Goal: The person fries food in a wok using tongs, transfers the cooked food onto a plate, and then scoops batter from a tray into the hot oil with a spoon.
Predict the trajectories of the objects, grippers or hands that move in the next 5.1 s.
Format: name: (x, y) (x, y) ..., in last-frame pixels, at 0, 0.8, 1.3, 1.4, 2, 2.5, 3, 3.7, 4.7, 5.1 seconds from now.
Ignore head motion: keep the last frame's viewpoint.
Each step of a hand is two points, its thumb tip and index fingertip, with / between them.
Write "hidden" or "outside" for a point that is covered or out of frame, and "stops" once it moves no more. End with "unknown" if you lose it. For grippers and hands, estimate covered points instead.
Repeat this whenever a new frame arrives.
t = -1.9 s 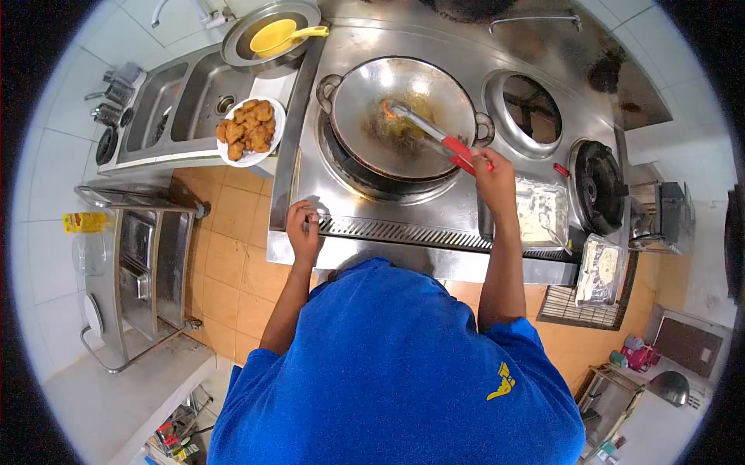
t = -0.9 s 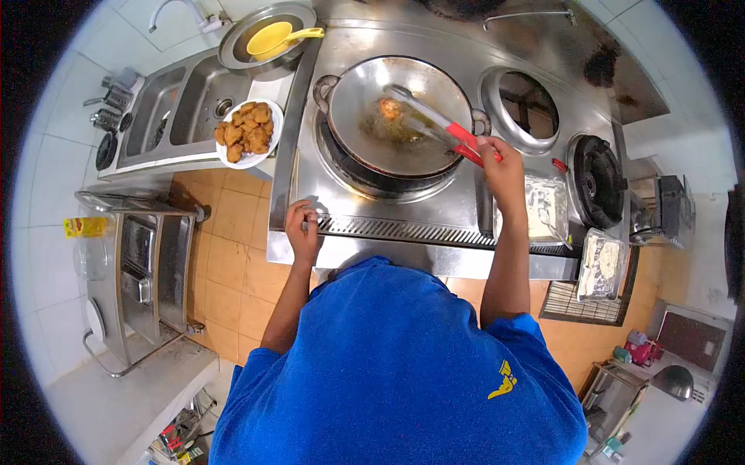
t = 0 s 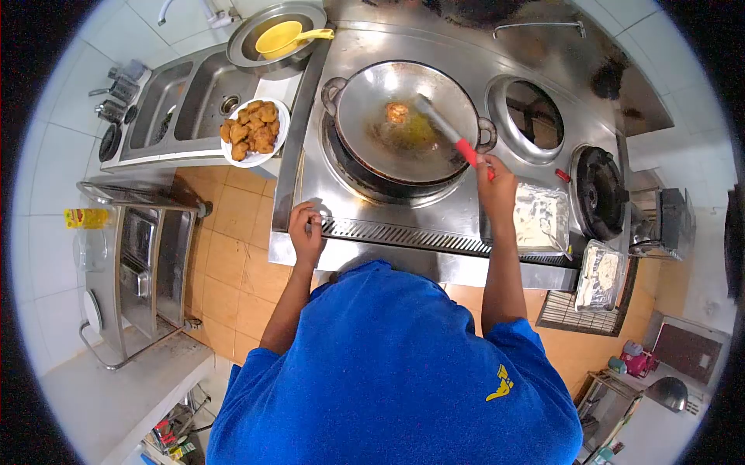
metal tongs with red handles: (452, 135) (438, 133) (444, 131) (442, 140) (440, 131) (427, 132) (440, 130) (422, 147) (432, 155) (440, 151)
left hand: (318, 216)/(318, 216) (300, 227)/(302, 228) (280, 234)/(281, 236) stops
right hand: (481, 156)/(482, 157) (470, 154)/(471, 153) (475, 156)/(473, 155) (469, 157)/(469, 157) (470, 157)/(472, 156) (459, 154)/(462, 154) (469, 154)/(469, 154) (437, 170)/(445, 160) (473, 183)/(472, 172) (490, 186)/(477, 175)

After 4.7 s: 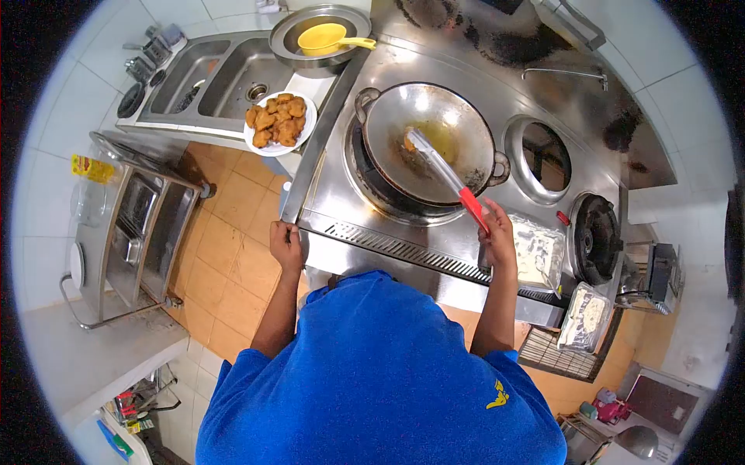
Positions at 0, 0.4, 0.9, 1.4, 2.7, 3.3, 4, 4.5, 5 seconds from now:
metal tongs with red handles: (449, 178) (457, 176) (453, 176) (471, 175) (477, 184) (458, 169) (477, 182) (463, 187) (454, 183)
golden fried fritter: (411, 141) (420, 123) (421, 142) stops
right hand: (484, 210)/(483, 200) (498, 216)/(487, 204) (481, 208)/(489, 196) (482, 215)/(494, 198) (491, 219)/(481, 221) (479, 205)/(470, 205) (486, 231)/(498, 214) (480, 218)/(484, 215) (470, 216)/(476, 205)

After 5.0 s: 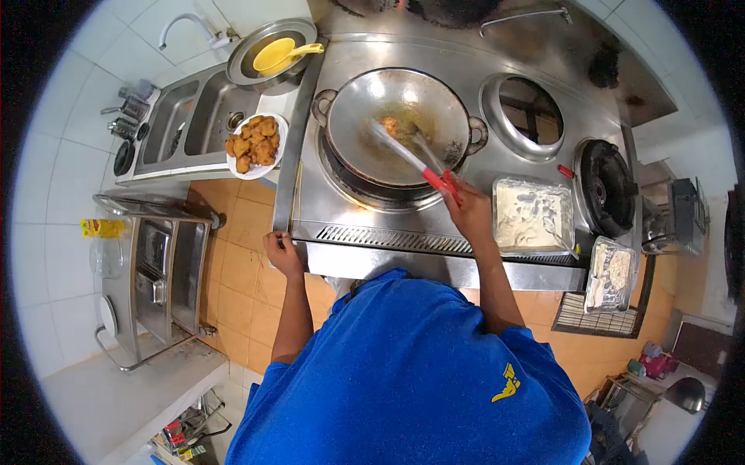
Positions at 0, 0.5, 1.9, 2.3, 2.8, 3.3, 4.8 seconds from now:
metal tongs with red handles: (420, 162) (419, 155) (412, 141) (439, 146) (419, 164) (426, 161) (403, 171)
golden fried fritter: (389, 124) (389, 124) (380, 136) (392, 133) (392, 133) (392, 133) (377, 143)
right hand: (444, 191)/(450, 178) (438, 182)/(443, 176) (449, 173)/(448, 186) (464, 183)/(468, 184) (436, 194)/(449, 191) (440, 192)/(453, 168) (423, 200)/(428, 179)

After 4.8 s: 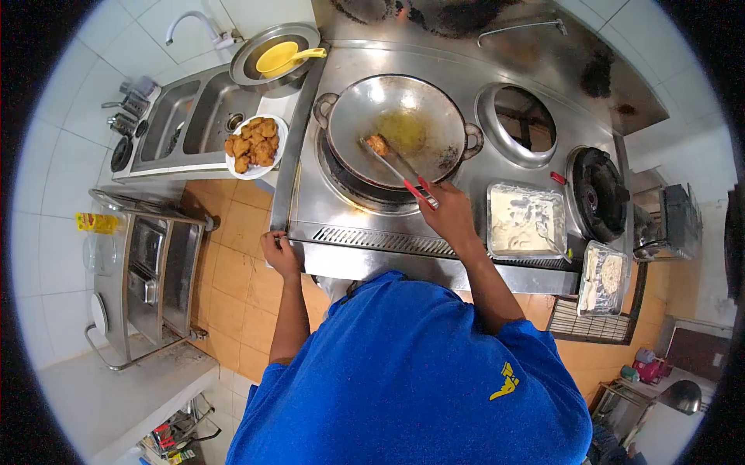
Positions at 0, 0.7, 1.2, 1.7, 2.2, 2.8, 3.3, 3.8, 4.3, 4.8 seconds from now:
metal tongs with red handles: (402, 172) (398, 182) (419, 191) (451, 190) (444, 186) (389, 176) (379, 167) (394, 188) (420, 201) (407, 193)
golden fried fritter: (377, 145) (367, 154) (388, 168) (413, 170) (404, 170) (361, 148) (354, 140) (363, 157) (384, 170) (375, 164)
right hand: (421, 201)/(426, 181) (418, 214)/(424, 198) (446, 220)/(450, 207) (484, 215)/(492, 208) (475, 208)/(481, 198) (412, 203)/(417, 190) (399, 196)/(407, 187) (417, 221)/(421, 205) (447, 233)/(449, 218) (433, 225)/(438, 213)

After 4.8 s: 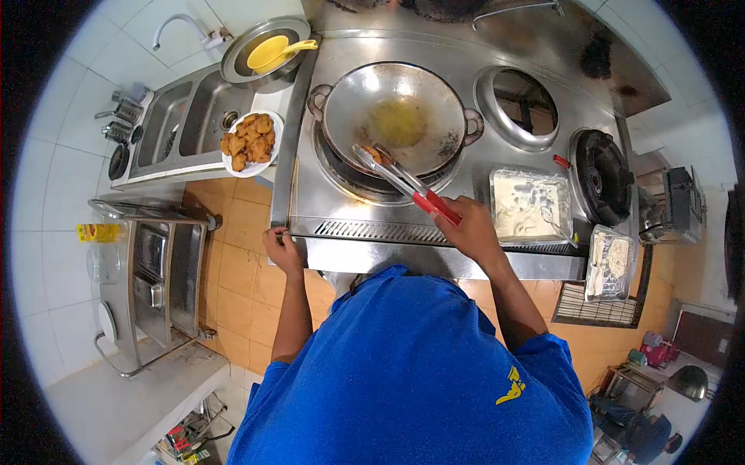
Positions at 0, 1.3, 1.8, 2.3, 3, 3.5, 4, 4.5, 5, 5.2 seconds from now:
metal tongs with red handles: (407, 184) (385, 167) (415, 187) (392, 169) (387, 165) (395, 166) (410, 155) (397, 165) (400, 172) (401, 170)
golden fried fritter: (372, 155) (352, 138) (377, 157) (358, 140) (351, 137) (338, 138) (348, 119) (354, 144) (363, 138) (363, 138)
right hand: (436, 215)/(440, 202) (408, 195)/(413, 186) (445, 218)/(448, 202) (418, 197)/(422, 185) (412, 194)/(416, 180) (445, 188)/(435, 200) (465, 189)/(444, 193) (439, 192)/(435, 191) (430, 207)/(433, 183) (430, 205)/(434, 181)

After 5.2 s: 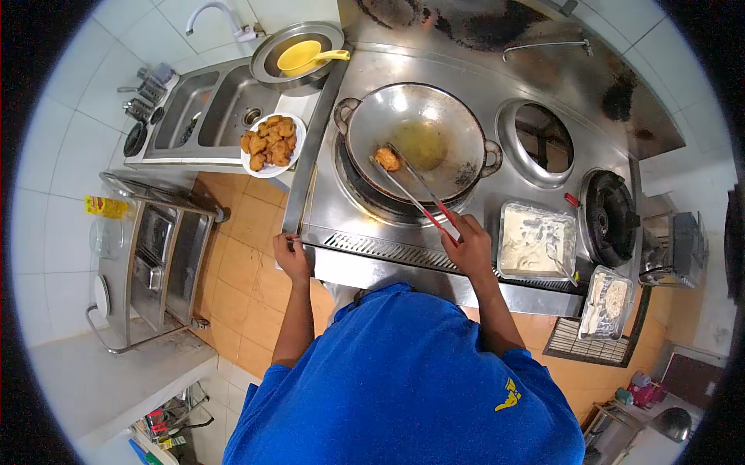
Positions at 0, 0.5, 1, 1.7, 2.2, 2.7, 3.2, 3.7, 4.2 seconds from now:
metal tongs with red handles: (419, 195) (426, 181) (424, 171) (421, 162) (416, 155) (465, 152) (444, 169) (437, 180) (435, 186)
golden fried fritter: (387, 159) (387, 160) (384, 155) (375, 139) (366, 132) (420, 141) (424, 143) (414, 152) (407, 160)
right hand: (442, 233)/(449, 210) (460, 212)/(460, 210) (461, 198)/(458, 206) (457, 189)/(452, 197) (454, 185)/(450, 190) (490, 189)/(503, 169) (459, 205)/(470, 187) (456, 219)/(467, 198) (457, 216)/(463, 196)

